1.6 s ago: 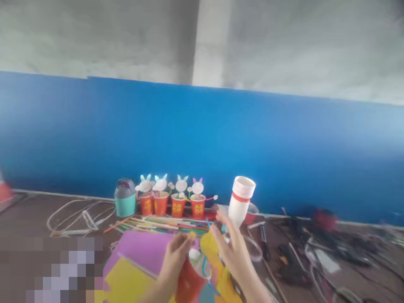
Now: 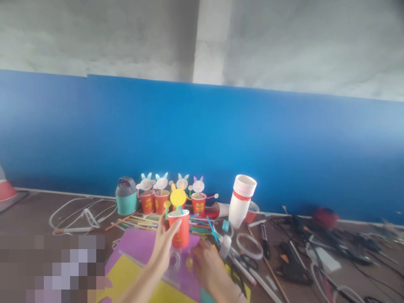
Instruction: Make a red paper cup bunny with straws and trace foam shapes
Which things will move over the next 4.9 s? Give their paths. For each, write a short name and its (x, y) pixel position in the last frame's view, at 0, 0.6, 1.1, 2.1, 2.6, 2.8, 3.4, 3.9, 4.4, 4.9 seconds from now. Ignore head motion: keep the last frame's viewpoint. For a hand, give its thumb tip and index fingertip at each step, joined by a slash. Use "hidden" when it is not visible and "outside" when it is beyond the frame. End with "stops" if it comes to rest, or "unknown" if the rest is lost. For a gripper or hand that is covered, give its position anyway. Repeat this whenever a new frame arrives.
red paper cup with yellow bunny and straws: (179, 229) (183, 232) (183, 232) (192, 258) (189, 261) stops
white tape roll: (250, 246) (250, 246) (250, 246) (250, 246) (250, 246) (249, 245) (237, 225) (217, 223) (211, 227) (207, 228)
small yellow foam circle: (189, 263) (190, 267) (190, 270) (209, 234) (200, 237) (201, 239) (202, 241) hidden hidden hidden
left hand: (179, 218)/(168, 206) (184, 221)/(177, 209) (185, 221)/(179, 211) (193, 239)/(190, 224) (195, 239)/(195, 243) (198, 241)/(197, 244) (199, 241)/(200, 246) (206, 258)/(210, 263) (202, 246)/(204, 252) (196, 241)/(195, 248)
right hand: (197, 260)/(191, 264) (196, 263)/(191, 260) (198, 270)/(189, 265) (211, 231)/(210, 234) (223, 230)/(219, 228) (244, 234)/(240, 235) (241, 232)/(241, 238) (215, 237)/(212, 239) (211, 238)/(205, 240) (209, 242)/(201, 247)

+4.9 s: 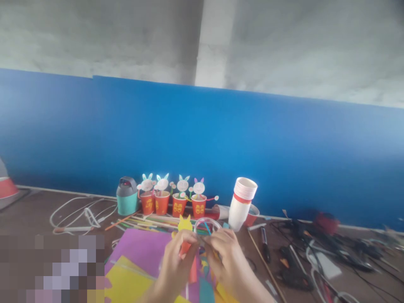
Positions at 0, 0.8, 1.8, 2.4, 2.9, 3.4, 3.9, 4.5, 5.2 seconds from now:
white tape roll: (207, 230) (239, 229) (251, 251) stops
small yellow foam circle: hidden (188, 228) (200, 239) (202, 240) (202, 240) (203, 241) (202, 237) (203, 239) (205, 241)
left hand: (196, 243)/(195, 250) (192, 231)/(187, 235) (200, 236)/(199, 242) (206, 242)/(202, 248) (206, 242)/(203, 246) (206, 241)/(203, 252) (204, 240)/(201, 249) (202, 246)/(206, 258) (200, 249)/(202, 256)
right hand: (209, 245)/(201, 249) (242, 231)/(236, 235) (208, 237)/(208, 246) (208, 242)/(207, 248) (206, 238)/(209, 249) (205, 237)/(208, 250) (210, 234)/(208, 238) (209, 243)/(203, 250) (216, 236)/(213, 243)

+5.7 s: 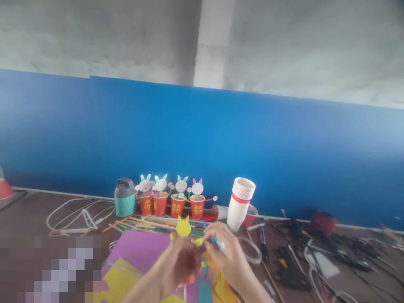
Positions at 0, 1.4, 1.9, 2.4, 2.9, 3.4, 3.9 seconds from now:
red paper cup with yellow bunny and straws: (187, 269) (186, 264) (187, 261) (189, 250) (191, 239) stops
small yellow foam circle: (199, 242) (210, 236) (211, 237) (212, 227) stops
left hand: (197, 245)/(195, 248) (189, 242)/(185, 248) (189, 251)/(181, 261) unknown
right hand: (210, 242)/(205, 243) (213, 237)/(213, 242) (213, 234)/(211, 234) (214, 226)/(212, 228) (212, 227)/(212, 233) (214, 228)/(213, 232) (213, 229)/(216, 225)

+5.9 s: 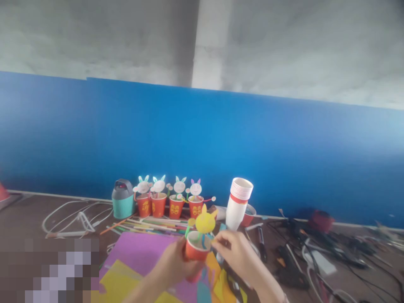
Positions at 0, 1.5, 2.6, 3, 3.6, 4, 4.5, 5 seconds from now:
red paper cup with yellow bunny and straws: hidden (192, 243) (196, 250) (190, 243) (192, 246) (198, 260) stops
small yellow foam circle: hidden (213, 231) (214, 240) (211, 227) (207, 228) (214, 245) (228, 269) (228, 267)
right hand: (216, 243)/(215, 250) (209, 235)/(211, 239) (216, 246)/(215, 245) (207, 236)/(204, 233) (207, 234)/(206, 238) (217, 249)/(219, 256) (215, 236)/(209, 229) (207, 234)/(206, 232)

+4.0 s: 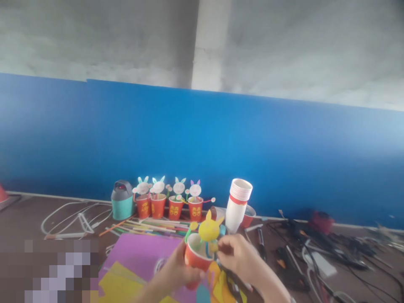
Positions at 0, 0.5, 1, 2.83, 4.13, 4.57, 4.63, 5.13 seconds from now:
red paper cup with yellow bunny and straws: (197, 261) (199, 261) (200, 260) hidden (189, 238) (189, 238) (189, 238) (192, 241)
small yellow foam circle: (213, 247) (227, 270) (227, 268) hidden (208, 219) (208, 220) (207, 220) (215, 231)
right hand: (216, 250)/(218, 257) (214, 237)/(208, 230) (207, 235)/(205, 233) unknown

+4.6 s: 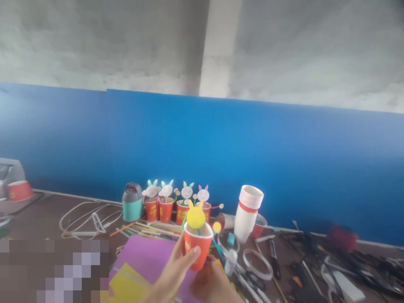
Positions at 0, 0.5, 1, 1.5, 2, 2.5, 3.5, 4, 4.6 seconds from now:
red paper cup with yellow bunny and straws: (198, 245) (201, 248) (211, 269) (203, 251) (203, 248) (201, 247) (198, 246) (210, 228) (219, 216)
small yellow foam circle: (217, 227) (225, 239) (241, 278) (226, 242) (225, 240) (219, 233) (218, 236) (227, 223) (235, 213)
left hand: (198, 247)/(198, 224) (202, 255)/(204, 234) (215, 281)/(220, 250) (206, 254)/(206, 235) (203, 249)/(200, 228) (196, 239)/(190, 223) (201, 245)/(198, 233) (182, 235)/(181, 231) (183, 239)/(184, 235)

